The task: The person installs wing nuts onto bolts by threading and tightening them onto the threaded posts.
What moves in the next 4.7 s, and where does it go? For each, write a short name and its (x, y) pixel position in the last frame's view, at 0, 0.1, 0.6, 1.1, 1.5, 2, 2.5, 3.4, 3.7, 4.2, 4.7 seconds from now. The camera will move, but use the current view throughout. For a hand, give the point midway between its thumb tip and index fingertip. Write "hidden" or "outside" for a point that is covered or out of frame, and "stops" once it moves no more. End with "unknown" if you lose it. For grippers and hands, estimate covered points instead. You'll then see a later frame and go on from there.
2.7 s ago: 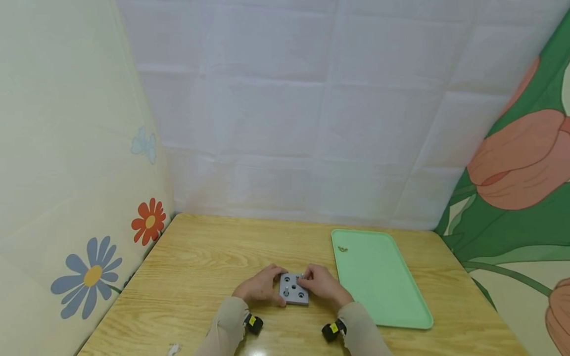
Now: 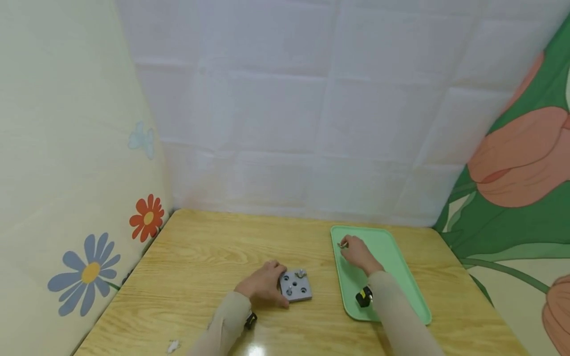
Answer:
metal wing nut: (301, 273) (300, 273) (299, 274) (297, 276) (297, 276) (297, 276) (301, 277) (286, 272) (283, 271) stops
metal wing nut: (342, 245) (342, 245) (342, 247) (342, 249) (342, 250) (343, 252) (332, 251) (324, 258) (317, 262) (309, 269) (299, 275)
right hand: (345, 251) (346, 251) (345, 251) (345, 254) (344, 256) (345, 255) (333, 256) (326, 262) (319, 267) (309, 271) (300, 279)

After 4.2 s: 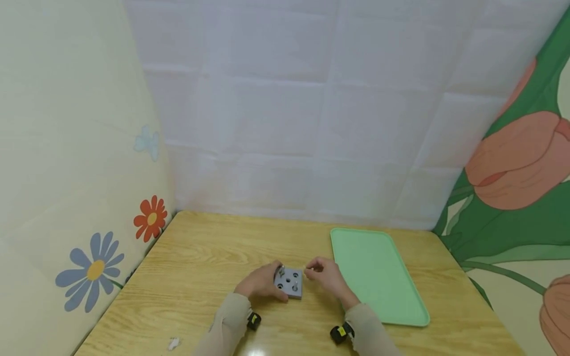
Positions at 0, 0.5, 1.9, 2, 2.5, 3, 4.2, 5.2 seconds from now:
metal wing nut: (307, 269) (298, 275) (296, 278) stops
right hand: (308, 272) (299, 280) (298, 283) stops

